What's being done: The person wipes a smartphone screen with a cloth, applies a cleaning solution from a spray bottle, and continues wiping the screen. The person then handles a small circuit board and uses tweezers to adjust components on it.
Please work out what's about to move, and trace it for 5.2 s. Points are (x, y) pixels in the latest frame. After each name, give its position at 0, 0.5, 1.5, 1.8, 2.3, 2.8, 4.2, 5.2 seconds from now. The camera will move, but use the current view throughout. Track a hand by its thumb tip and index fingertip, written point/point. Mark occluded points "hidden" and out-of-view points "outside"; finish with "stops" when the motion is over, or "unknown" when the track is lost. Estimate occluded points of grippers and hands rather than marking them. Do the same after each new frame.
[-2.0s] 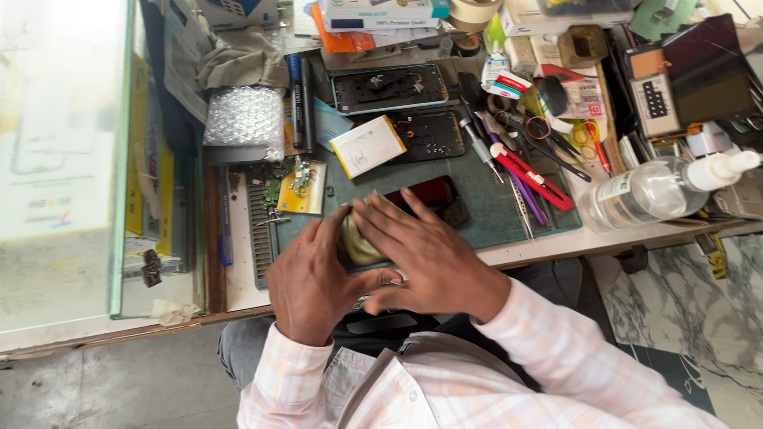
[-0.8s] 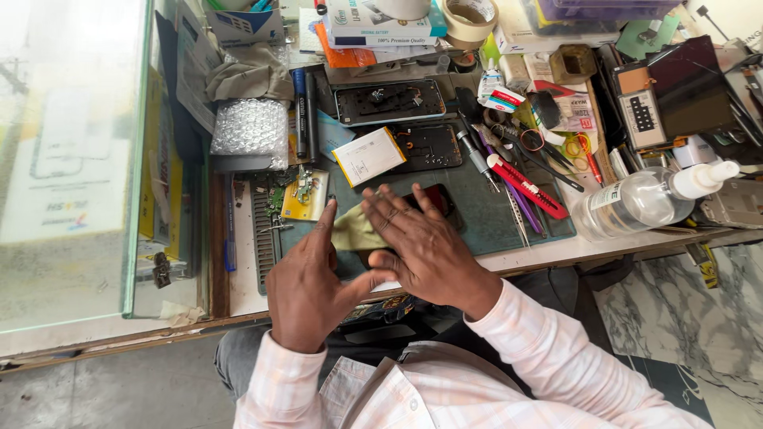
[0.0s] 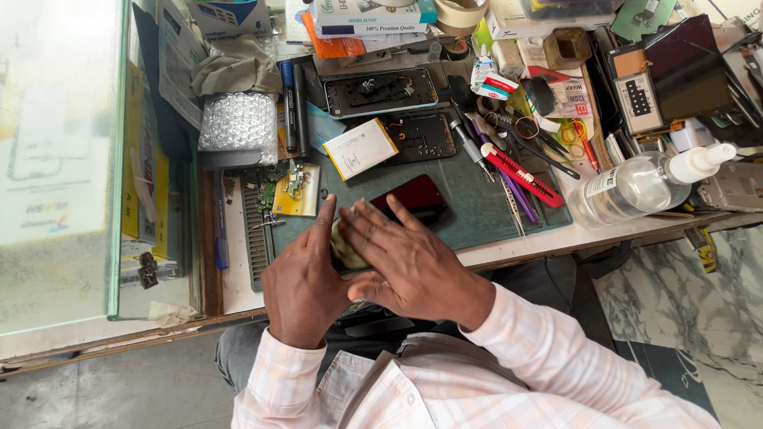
light green cleaning cloth: (348, 243) (427, 221) (424, 236) (416, 207) (346, 246) (405, 252) (424, 219) (383, 258)
glossy black smartphone screen: (405, 207) (383, 218) (384, 219) (384, 229) (405, 212) (391, 218) (384, 223) (389, 215)
left hand: (380, 274)/(328, 192) (387, 260)/(331, 215) (382, 250)/(329, 217) (331, 231)/(332, 223) (321, 237)/(315, 201) (329, 227)/(329, 215) (345, 224)/(333, 223) (341, 226)/(334, 224)
right hand: (353, 293)/(349, 225) (434, 252)/(439, 192) (442, 267)/(430, 208) (426, 237)/(427, 180) (343, 317)/(344, 219) (414, 294)/(416, 223) (428, 260)/(440, 192) (388, 324)/(394, 226)

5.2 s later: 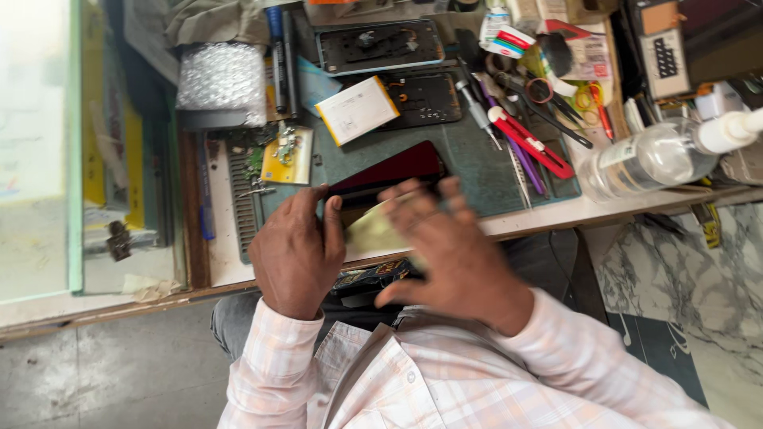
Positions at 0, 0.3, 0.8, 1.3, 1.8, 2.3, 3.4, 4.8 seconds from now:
light green cleaning cloth: (377, 230) (376, 239) (423, 167) (339, 198) (361, 183) (337, 228) (338, 207) (349, 202)
glossy black smartphone screen: (384, 185) (387, 180) (383, 195) (410, 170) (370, 210) (387, 182) (393, 176) (411, 168)
left hand: (331, 195)/(324, 192) (339, 200)/(323, 189) (381, 243)/(324, 190) (379, 234)/(325, 199) (376, 242)/(324, 193) (371, 242)/(308, 165) (377, 239)/(308, 161) (380, 250)/(332, 190)
right hand: (380, 300)/(390, 197) (372, 290)/(374, 206) (412, 212)/(445, 141) (336, 271)/(338, 174) (363, 240)/(380, 152) (363, 310)/(347, 210) (340, 274)/(351, 179) (356, 280)/(359, 176)

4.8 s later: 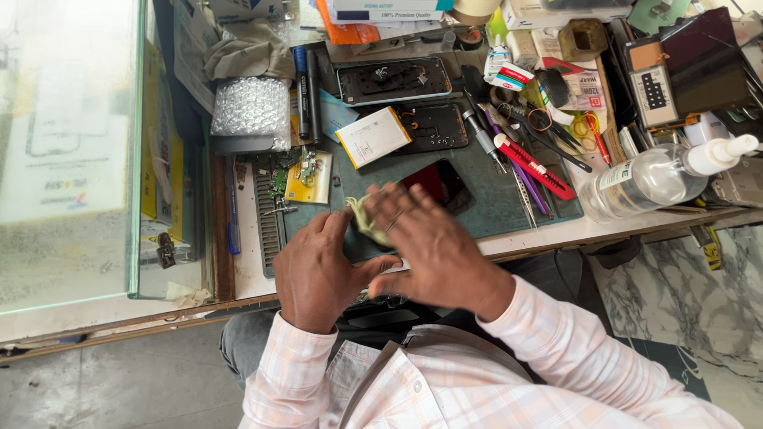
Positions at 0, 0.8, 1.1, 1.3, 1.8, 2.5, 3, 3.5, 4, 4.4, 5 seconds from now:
light green cleaning cloth: (366, 219) (379, 193) (385, 242) (437, 204) (364, 229) (361, 227) (453, 209) (475, 219) (487, 224) (500, 227) (492, 234)
glossy black smartphone screen: (423, 188) (389, 223) (411, 195) (399, 205) (416, 194) (420, 190) (407, 203) (412, 201) (415, 201) (418, 199) (410, 196)
left hand: (394, 265)/(350, 208) (396, 260)/(351, 204) (393, 270)/(349, 202) (401, 265)/(349, 204) (393, 262)/(353, 203) (389, 264)/(348, 209) (399, 265)/(351, 203) (401, 257)/(351, 204) (401, 254)/(352, 203) (402, 252)/(355, 203) (386, 236)/(346, 186)
right hand: (373, 293)/(375, 196) (377, 258)/(395, 168) (403, 315)/(396, 222) (440, 248)/(452, 179) (373, 311)/(372, 208) (368, 303)/(367, 208) (464, 237)/(468, 189) (506, 223)/(496, 206) (507, 239)/(504, 225) (516, 232)/(509, 227) (504, 246)/(497, 235)

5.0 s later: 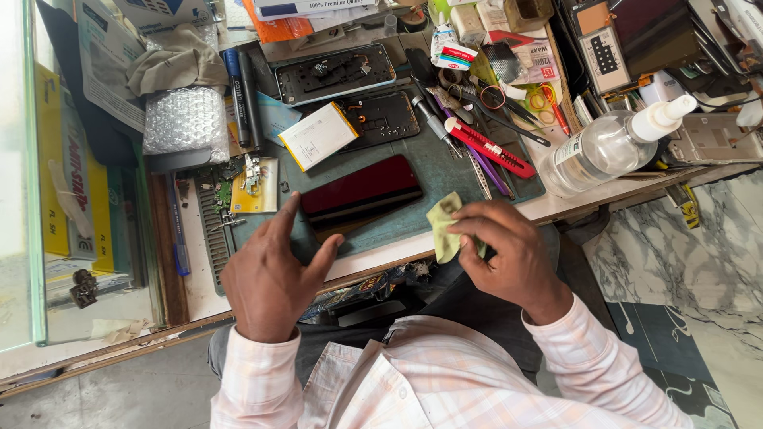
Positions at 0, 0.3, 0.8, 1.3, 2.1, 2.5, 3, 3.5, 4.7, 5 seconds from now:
light green cleaning cloth: (448, 228) (459, 211) (430, 202) (446, 193) (431, 211) (421, 187) (413, 175) (411, 170) (408, 167) (433, 210)
left hand: (340, 242)/(292, 195) (353, 236)/(301, 188) (392, 225)/(339, 165) (392, 225)/(339, 171) stops
right hand: (462, 238)/(453, 229) (457, 211)/(459, 187) (431, 193)/(427, 186) (441, 180)/(439, 172) (427, 198)/(424, 193) (414, 180)/(416, 176) (409, 171)/(410, 166) (404, 164)/(407, 161) (405, 161)/(407, 157) (433, 201)/(432, 195)

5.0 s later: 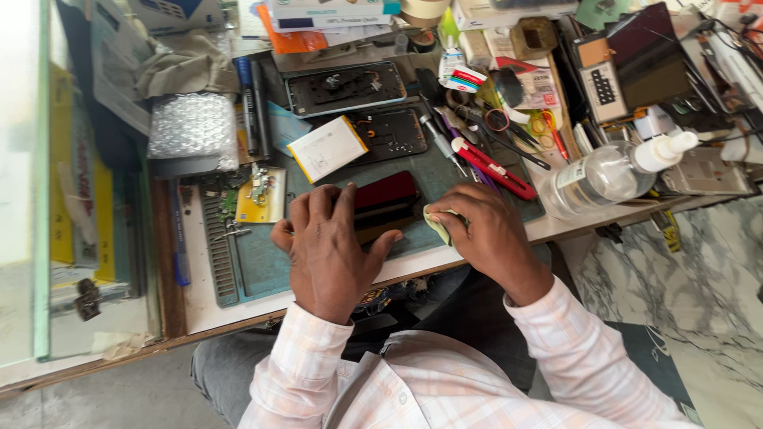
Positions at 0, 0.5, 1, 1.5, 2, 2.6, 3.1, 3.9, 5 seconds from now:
light green cleaning cloth: (438, 225) (416, 233) (397, 256) (390, 244) (401, 242) (433, 231) (405, 190) (376, 197) (331, 241)
glossy black smartphone screen: (376, 209) (371, 212) (366, 211) (360, 219) (357, 219) (363, 218) (366, 220) (351, 228) (373, 208)
left hand: (396, 241)/(348, 187) (393, 247)/(346, 188) (403, 249)/(342, 174) (340, 236)/(324, 170) (333, 242)/(328, 172) (382, 233)/(332, 178) (388, 254)/(340, 182) (365, 265)/(276, 202) (362, 281)/(276, 203)
right hand: (437, 216)/(436, 210) (413, 230)/(409, 221) (383, 247)/(384, 236) (386, 245)/(387, 237) (395, 242)/(393, 233) (425, 224)/(425, 219) (397, 183)/(401, 178) (367, 192)/(368, 188) (340, 240)/(326, 236)

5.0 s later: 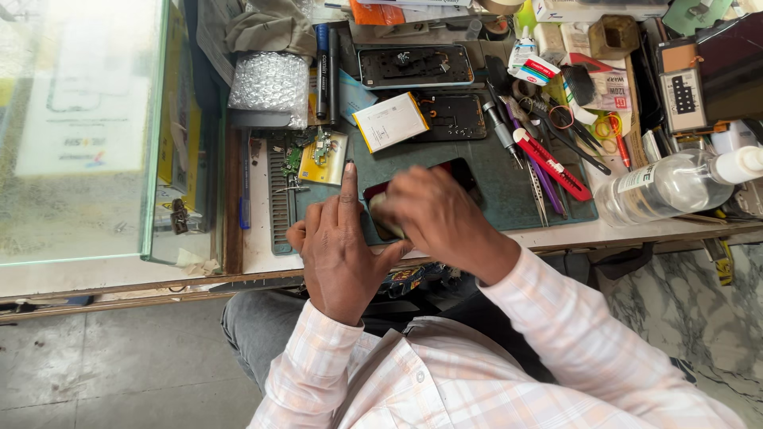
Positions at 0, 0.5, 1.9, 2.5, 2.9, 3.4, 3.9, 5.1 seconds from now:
light green cleaning cloth: (384, 212) (427, 189) (393, 225) (406, 225) (383, 209) (392, 193) (415, 182) (385, 204)
glossy black smartphone screen: (432, 185) (403, 205) (421, 191) (418, 190) (430, 186) (416, 208) (415, 212) (436, 180)
left hand: (408, 255)/(342, 165) (417, 251)/(363, 185) (411, 252)/(363, 185) (409, 251)/(363, 185) (418, 249)/(365, 186) (422, 244)/(364, 188) (421, 247)/(366, 188) (418, 248)/(366, 185)
right hand: (393, 212)/(380, 206) (418, 214)/(418, 187) (416, 278)/(401, 229) (425, 276)/(414, 224) (392, 273)/(389, 201) (398, 261)/(398, 185) (413, 245)/(421, 171) (389, 279)/(390, 195)

